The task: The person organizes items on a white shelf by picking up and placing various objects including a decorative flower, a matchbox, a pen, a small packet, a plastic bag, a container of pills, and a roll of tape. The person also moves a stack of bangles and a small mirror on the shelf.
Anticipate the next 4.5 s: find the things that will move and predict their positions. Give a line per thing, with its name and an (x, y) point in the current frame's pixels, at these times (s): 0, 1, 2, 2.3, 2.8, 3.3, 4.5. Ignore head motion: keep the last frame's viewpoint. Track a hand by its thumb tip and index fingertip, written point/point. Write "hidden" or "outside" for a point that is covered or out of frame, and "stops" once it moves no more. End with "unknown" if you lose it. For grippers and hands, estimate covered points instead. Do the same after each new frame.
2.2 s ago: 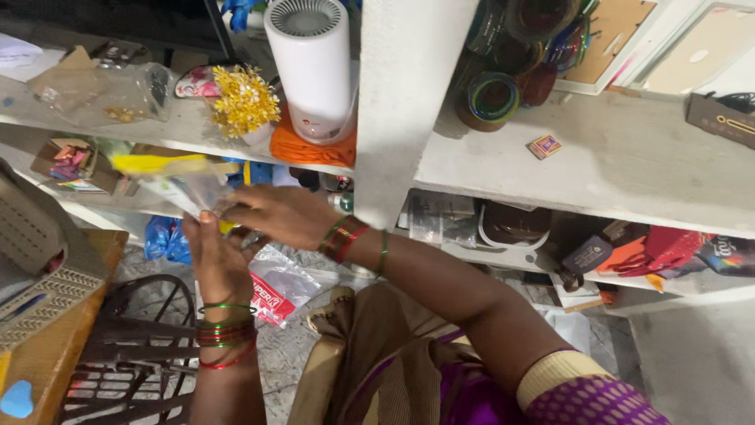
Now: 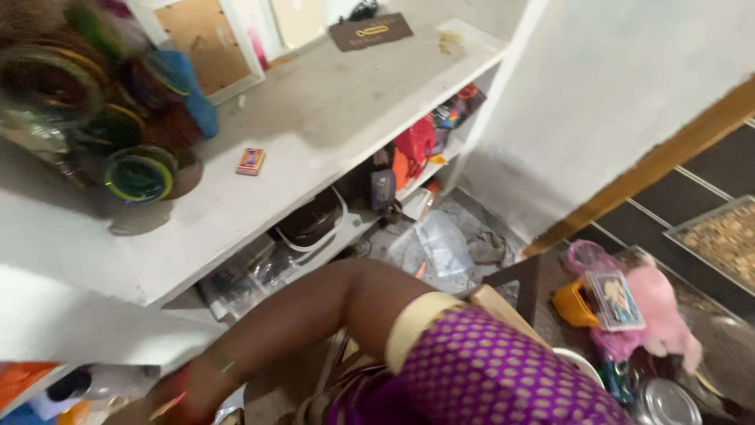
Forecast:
small matchbox: (250, 161) (228, 148) (229, 154) (204, 181) (114, 274) outside hidden
left hand: (33, 342)/(17, 329) (214, 165)/(204, 141) (226, 167)/(214, 157) (198, 198)/(186, 178) (109, 289)/(89, 289) outside (153, 274)/(157, 264)
right hand: outside (234, 164)/(226, 133) (241, 168)/(217, 131) (214, 191)/(202, 169) (131, 283)/(105, 248) (86, 409)/(28, 417) (184, 233)/(164, 234)

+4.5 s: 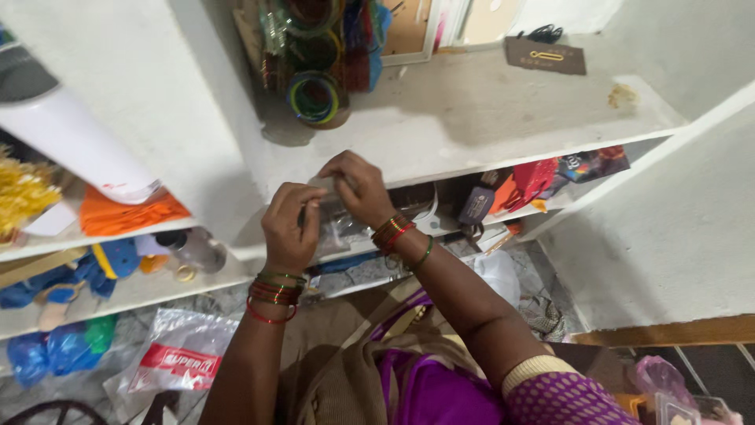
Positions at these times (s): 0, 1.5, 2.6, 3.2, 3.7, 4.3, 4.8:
stand of colorful bangles: (310, 53) (329, 47) (342, 51) (349, 52) (372, 57) (463, 60) (521, 40)
left hand: (312, 200)/(319, 193) (325, 138)/(312, 130) (357, 152)/(327, 125) (354, 150)/(336, 119) (369, 151)/(356, 135) (431, 148)/(419, 120) (472, 129)/(458, 112)
right hand: (338, 178)/(324, 172) (331, 139)/(335, 103) (351, 159)/(355, 114) (352, 158)/(353, 108) (373, 161)/(378, 108) (436, 151)/(448, 105) (488, 123)/(494, 105)

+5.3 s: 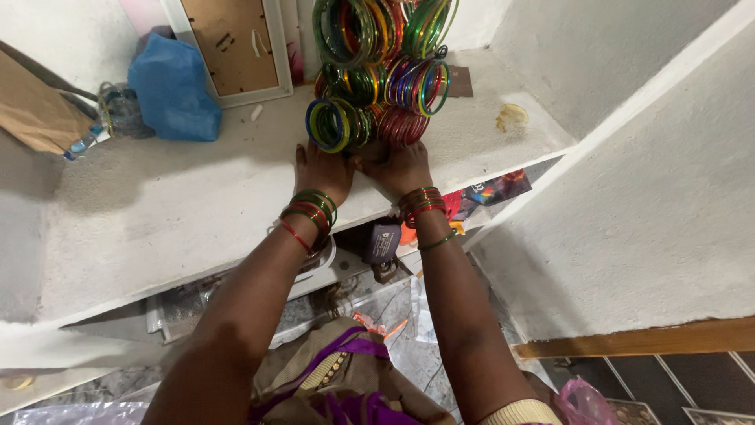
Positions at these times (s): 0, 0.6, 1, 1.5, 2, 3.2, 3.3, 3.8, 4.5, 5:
blue plastic bag: (173, 90) (173, 90) (173, 90) (173, 90) (142, 134) (138, 164) (137, 160) (130, 155) (139, 151) (122, 141)
bunch of pill blister packs: hidden hidden hidden hidden hidden (178, 154) (173, 146) (172, 139) (127, 136) hidden
left hand: (357, 160)/(341, 142) (299, 188)/(293, 166) (220, 219)/(216, 195) (175, 153)/(136, 118) (162, 165)/(124, 120) (116, 155)/(107, 145) (108, 156)/(105, 147) (86, 152)/(114, 144) (127, 153)/(122, 152) (139, 171)/(83, 118)
right hand: (356, 163)/(375, 137) (379, 185)/(395, 159) (246, 227)/(237, 192) (204, 144)/(234, 83) (227, 150)/(208, 132) (208, 124)/(213, 123) (209, 115)/(213, 112) (220, 107)/(221, 102) (247, 99)/(240, 93) (234, 103)/(259, 88)

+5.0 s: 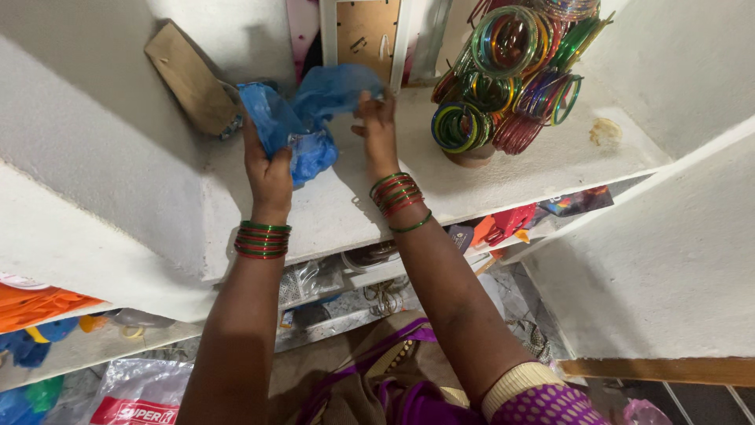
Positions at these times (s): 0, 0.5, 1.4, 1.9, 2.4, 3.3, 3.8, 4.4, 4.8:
blue plastic bag: (297, 122) (305, 120) (292, 124) (303, 104) (287, 127) (287, 126) (304, 124) (302, 110) (246, 122)
bunch of pill blister packs: hidden hidden (300, 143) (322, 120) (308, 140) (309, 146) (335, 124) (325, 152) (328, 139)
left hand: (285, 149)/(255, 100) (306, 143)/(282, 114) (257, 127)/(275, 119) (259, 146)/(253, 122) (272, 133)/(308, 123) (295, 131)/(296, 112) (318, 159)/(299, 114) (278, 153)/(289, 144) (267, 150)/(267, 143)
right hand: (366, 98)/(381, 86) (327, 125)/(323, 129) (313, 139)/(317, 135) (342, 114)/(338, 106) (329, 132)/(333, 101) (303, 152)/(304, 109) (319, 134)/(329, 94) (332, 137)/(327, 103) (343, 132)/(328, 101)

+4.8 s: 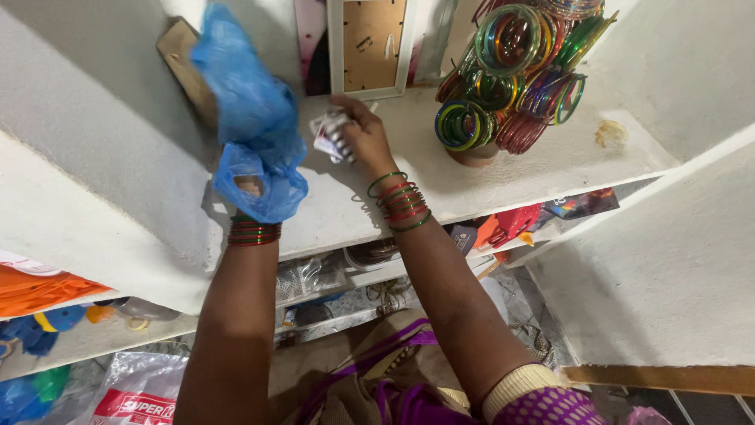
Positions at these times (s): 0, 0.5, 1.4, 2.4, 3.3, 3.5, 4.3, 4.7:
blue plastic bag: (254, 118) (309, 163) (346, 315) stops
bunch of pill blister packs: (333, 135) (351, 136) (348, 192) (333, 203) (439, 259) (470, 272) (644, 404) (599, 424)
left hand: (272, 143)/(272, 136) (308, 152)/(312, 148) (352, 291)/(345, 264) (337, 208)/(356, 188) (433, 258)/(448, 249) (486, 284)/(488, 268) (649, 419)/(657, 399) outside/(602, 419)
right hand: (347, 128)/(333, 97) (355, 105)/(337, 104) (361, 161)/(351, 164) (333, 197)/(342, 177) (439, 261)/(449, 237) (471, 279)/(485, 255) outside/(660, 389) outside

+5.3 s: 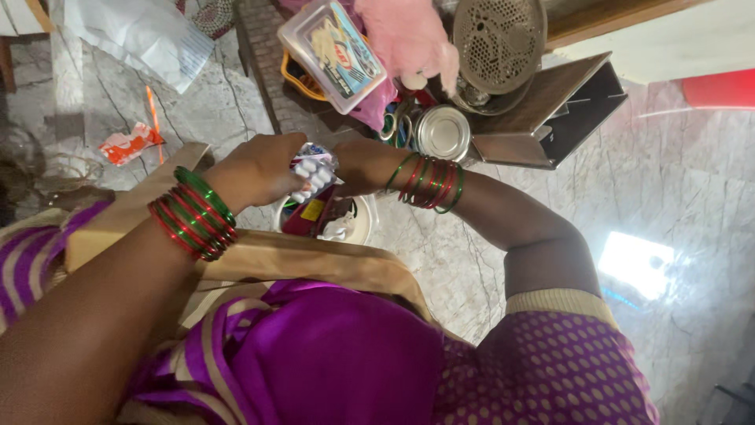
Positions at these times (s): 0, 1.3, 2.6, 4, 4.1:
bunch of pill blister packs: (313, 171) (279, 20) outside outside outside
round white tub of small items: (327, 217) hidden (370, 63) stops
clear plastic box with red and white label: hidden (318, 198) outside outside outside
left hand: (304, 186)/(300, 156) (281, 39)/outside outside outside outside

